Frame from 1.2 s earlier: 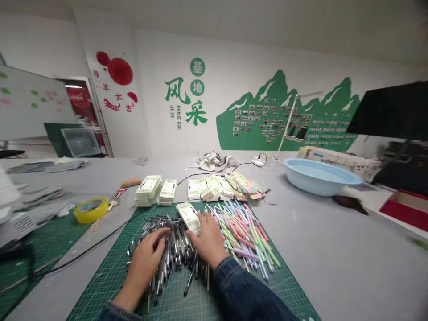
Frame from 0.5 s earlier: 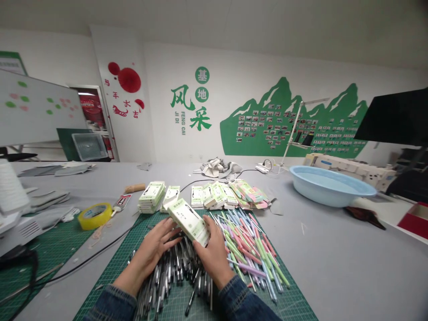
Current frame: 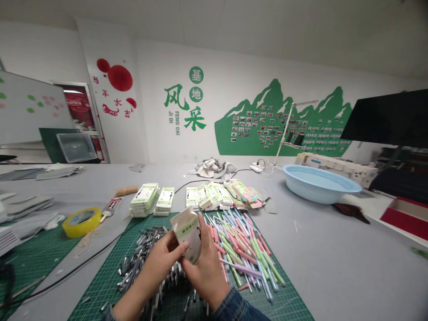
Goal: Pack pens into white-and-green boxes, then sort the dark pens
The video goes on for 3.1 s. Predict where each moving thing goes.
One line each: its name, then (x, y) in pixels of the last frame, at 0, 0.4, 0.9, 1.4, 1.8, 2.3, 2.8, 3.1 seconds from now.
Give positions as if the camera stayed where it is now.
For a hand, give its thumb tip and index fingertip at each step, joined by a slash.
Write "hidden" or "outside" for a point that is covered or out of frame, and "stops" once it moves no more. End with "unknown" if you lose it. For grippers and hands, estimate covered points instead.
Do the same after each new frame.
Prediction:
white-and-green pen box: (189, 235) (194, 235) (187, 238) (188, 242) (191, 244) (183, 242) (177, 187) (168, 190)
left hand: (189, 242)/(189, 229) (187, 238)/(182, 224) (174, 217)/(184, 209) (184, 230)/(188, 216) (188, 241)/(193, 219) (177, 249)/(179, 213) (171, 199)/(172, 186) (172, 195)/(165, 192)
right hand: (189, 254)/(202, 218) (193, 251)/(205, 218) (191, 260)/(196, 221) (191, 262)/(199, 220) (191, 260)/(199, 220) (193, 263)/(193, 225) (201, 204)/(206, 182) (198, 208)/(196, 197)

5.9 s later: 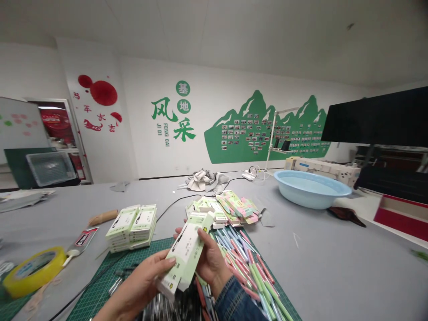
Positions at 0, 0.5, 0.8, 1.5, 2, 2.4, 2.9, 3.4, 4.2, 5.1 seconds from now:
white-and-green pen box: (185, 255) (171, 261) (174, 276) (162, 274) (161, 276) (163, 277) (167, 277) (166, 284) (169, 285) (179, 282)
left hand: (177, 255)/(186, 253) (171, 255)/(168, 229) (168, 252)/(165, 231) (156, 238)/(153, 227) (158, 239)/(154, 230) (151, 233)/(161, 222) (150, 234)/(148, 221) (150, 238)/(159, 225) (154, 242)/(162, 231) (161, 246)/(168, 235)
right hand: (197, 230)/(185, 225) (151, 298)/(163, 242) (164, 270)/(172, 229) (169, 248)/(180, 221) (165, 260)/(179, 223) (172, 251)/(183, 220) (169, 252)/(177, 224) (164, 260)/(173, 224) (165, 259)/(170, 228) (174, 252)/(174, 231)

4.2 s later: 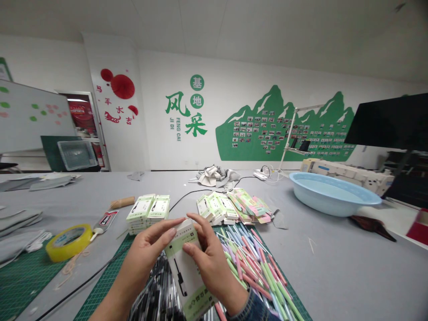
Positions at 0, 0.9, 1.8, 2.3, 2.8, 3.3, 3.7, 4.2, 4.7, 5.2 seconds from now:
white-and-green pen box: (190, 270) (198, 270) (190, 229) (181, 212) (177, 211) stops
white-and-green pen box: hidden (205, 208) (205, 208) (205, 208) (209, 206) (210, 208) (217, 216) (206, 224) (196, 223) (193, 233)
left hand: (175, 229)/(182, 220) (181, 233)/(186, 224) (171, 243)/(174, 220) (187, 221)/(181, 218) (209, 209)/(200, 207) (211, 203)/(209, 207) (206, 232)/(199, 211) (192, 249)/(190, 222) (183, 233)/(176, 206) (177, 234)/(177, 217)
right hand: (187, 246)/(191, 217) (193, 241)/(193, 221) (220, 218)/(222, 210) (220, 219)/(216, 216) (227, 214)/(224, 212) (224, 218)/(222, 214) (215, 216)/(215, 208) (204, 227)/(207, 210) (189, 249)/(202, 210) (183, 263)/(205, 204)

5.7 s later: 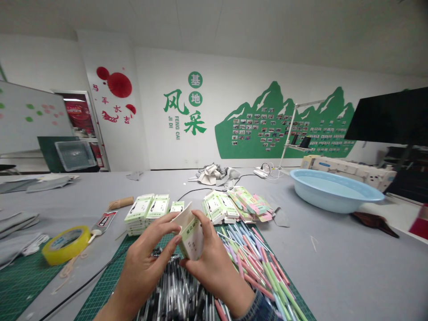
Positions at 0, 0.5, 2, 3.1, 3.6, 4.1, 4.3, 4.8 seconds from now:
white-and-green pen box: (190, 235) (184, 239) (194, 249) (178, 208) stops
white-and-green pen box: (212, 207) (212, 207) (212, 207) (212, 207) (216, 200) (209, 198) (205, 201) (207, 231)
left hand: (177, 240)/(180, 232) (175, 229)/(180, 212) (179, 263)/(196, 230) (189, 216)/(182, 214) (230, 207)/(215, 201) (219, 199)/(211, 196) (213, 214)/(206, 195) (201, 257)/(194, 214)
right hand: (190, 262)/(195, 211) (196, 264)/(191, 213) (210, 256)/(194, 232) (209, 255)/(205, 226) (223, 234)/(218, 223) (226, 229)/(223, 213) (224, 220)/(232, 200) (204, 244)/(213, 204)

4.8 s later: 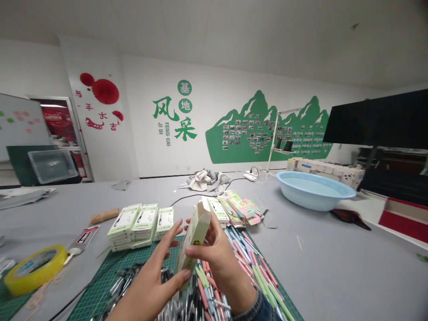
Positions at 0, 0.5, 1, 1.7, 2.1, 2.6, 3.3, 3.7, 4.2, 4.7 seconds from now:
white-and-green pen box: (194, 239) (178, 261) (182, 263) (179, 279) (180, 284) (189, 290) (188, 292) (185, 293) stops
left hand: (186, 266)/(179, 223) (167, 253)/(168, 241) (169, 254)/(174, 248) (171, 248)/(173, 245) (171, 244)/(165, 219) (164, 241)/(171, 232) (162, 245)/(167, 237) (160, 246)/(169, 235) (160, 249)/(174, 234) (159, 251)/(176, 236)
right hand: (187, 252)/(199, 211) (164, 288)/(185, 217) (166, 288)/(185, 220) (166, 292)/(181, 227) (169, 289)/(178, 229) (184, 258)/(161, 255) (181, 262)/(154, 261) (180, 262)/(150, 271) (178, 265)/(151, 275) (180, 265)/(152, 269)

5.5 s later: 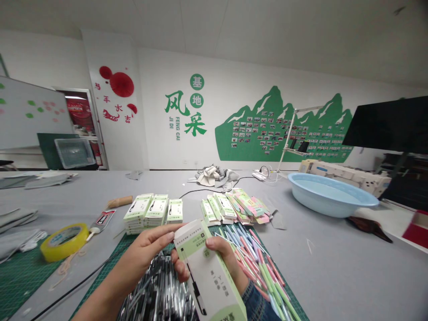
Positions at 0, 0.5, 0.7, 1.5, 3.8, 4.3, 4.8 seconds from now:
white-and-green pen box: (209, 275) (210, 275) (206, 276) (221, 276) hidden hidden hidden
white-and-green pen box: (208, 211) (208, 211) (208, 211) (208, 211) (229, 204) (244, 193) (211, 245)
left hand: (175, 232)/(186, 224) (180, 241)/(190, 229) (182, 241)/(191, 226) (178, 266)/(197, 234) (213, 217)/(209, 230) unknown
right hand: (208, 239)/(180, 246) (206, 240)/(179, 240) (201, 247)/(176, 248) (206, 225)/(181, 257) (236, 213)/(233, 210) (238, 214)/(240, 208) (228, 218)/(209, 215)

